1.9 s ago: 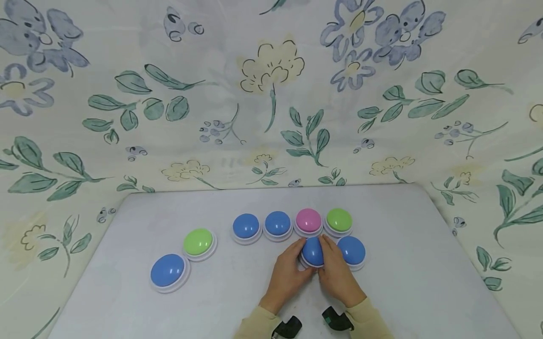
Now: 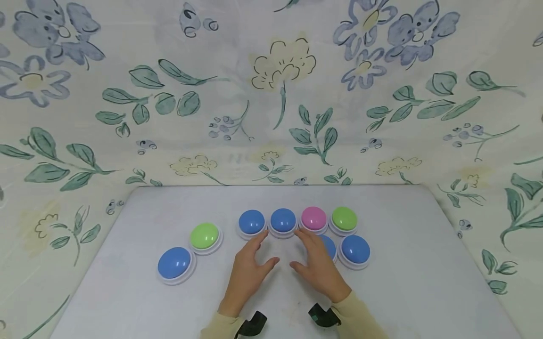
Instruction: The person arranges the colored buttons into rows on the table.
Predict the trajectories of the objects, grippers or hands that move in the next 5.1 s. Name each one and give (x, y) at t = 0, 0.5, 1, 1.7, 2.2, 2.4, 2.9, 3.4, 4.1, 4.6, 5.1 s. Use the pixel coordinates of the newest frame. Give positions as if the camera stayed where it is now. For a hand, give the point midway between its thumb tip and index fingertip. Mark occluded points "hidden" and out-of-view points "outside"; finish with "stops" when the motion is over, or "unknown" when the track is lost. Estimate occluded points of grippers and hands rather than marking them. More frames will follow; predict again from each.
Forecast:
green dome button: (204, 237) (204, 237) (204, 237) (204, 237) (204, 237) (204, 237) (206, 237) (205, 237) (205, 237) (211, 243) (224, 245)
left hand: (259, 242) (232, 244) (210, 240) (188, 232) (184, 230) (187, 232) (191, 235) (194, 237) (192, 236) (196, 241) (208, 244)
right hand: (279, 245) (256, 244) (235, 246) (214, 245) (202, 244) (201, 244) (201, 238) (197, 235) (198, 236) (203, 241) (217, 244)

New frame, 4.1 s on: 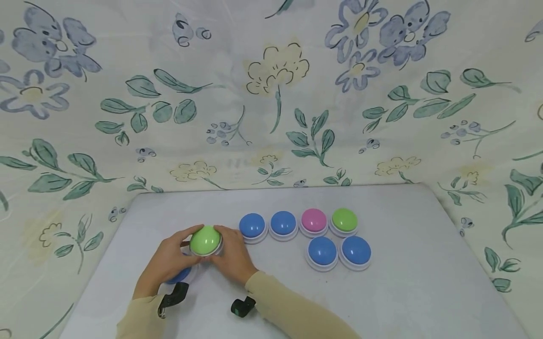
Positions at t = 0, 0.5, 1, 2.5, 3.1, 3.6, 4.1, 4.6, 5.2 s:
green dome button: (205, 241) (211, 247) (224, 249) (262, 247) (269, 249) (272, 250) (279, 252) (281, 253) (284, 254)
left hand: (193, 240) (196, 246) (208, 248) (244, 246) (251, 248) (254, 249) (260, 250) (264, 252) (266, 253)
right hand: (198, 240) (204, 245) (217, 248) (253, 246) (261, 247) (264, 248) (271, 249) (274, 249) (276, 252)

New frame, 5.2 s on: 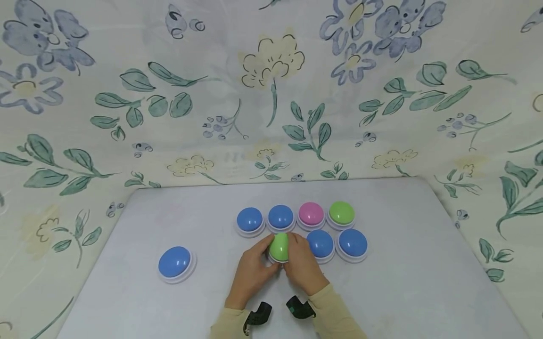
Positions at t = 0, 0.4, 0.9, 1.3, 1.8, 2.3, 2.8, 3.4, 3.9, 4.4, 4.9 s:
left hand: (264, 247) (265, 247) (266, 247) (266, 247) (257, 243) (232, 238) (201, 241) (166, 251) (152, 258) (154, 260) (159, 262)
right hand: (273, 246) (275, 245) (276, 244) (274, 245) (271, 243) (252, 244) (234, 246) (211, 248) (189, 255) (175, 257) (169, 258)

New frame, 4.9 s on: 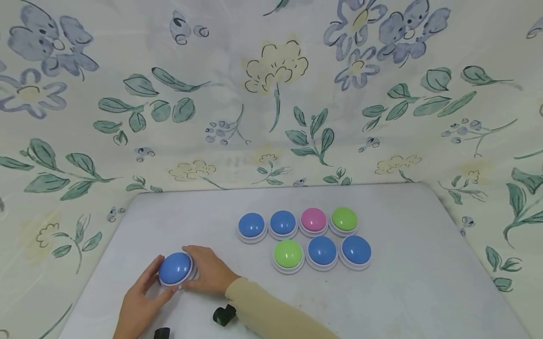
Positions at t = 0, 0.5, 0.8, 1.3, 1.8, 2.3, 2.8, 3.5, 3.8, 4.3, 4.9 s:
blue dome button: (176, 269) (175, 270) (176, 269) (176, 271) (179, 271) (183, 269) (190, 268) (201, 265) (206, 263) (213, 262) (227, 260)
left hand: (160, 268) (158, 273) (160, 272) (162, 271) (165, 272) (169, 270) (176, 268) (186, 265) (190, 264) (199, 262) (212, 259)
right hand: (170, 264) (170, 264) (169, 264) (167, 266) (171, 266) (176, 265) (183, 263) (194, 260) (199, 259) (208, 257) (222, 255)

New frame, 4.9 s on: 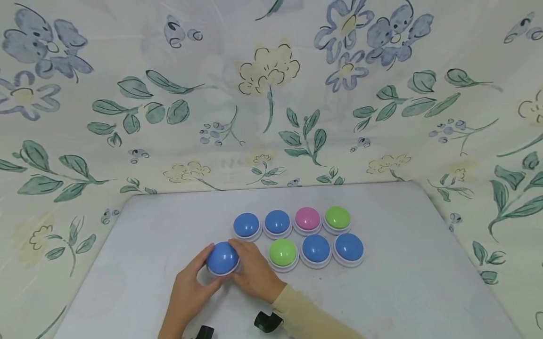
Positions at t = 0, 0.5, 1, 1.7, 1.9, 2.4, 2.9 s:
blue dome button: (222, 259) (232, 257) (238, 258) (243, 257) stops
left hand: (207, 259) (217, 257) (223, 257) (228, 255) stops
right hand: (218, 255) (226, 252) (232, 253) (237, 251) stops

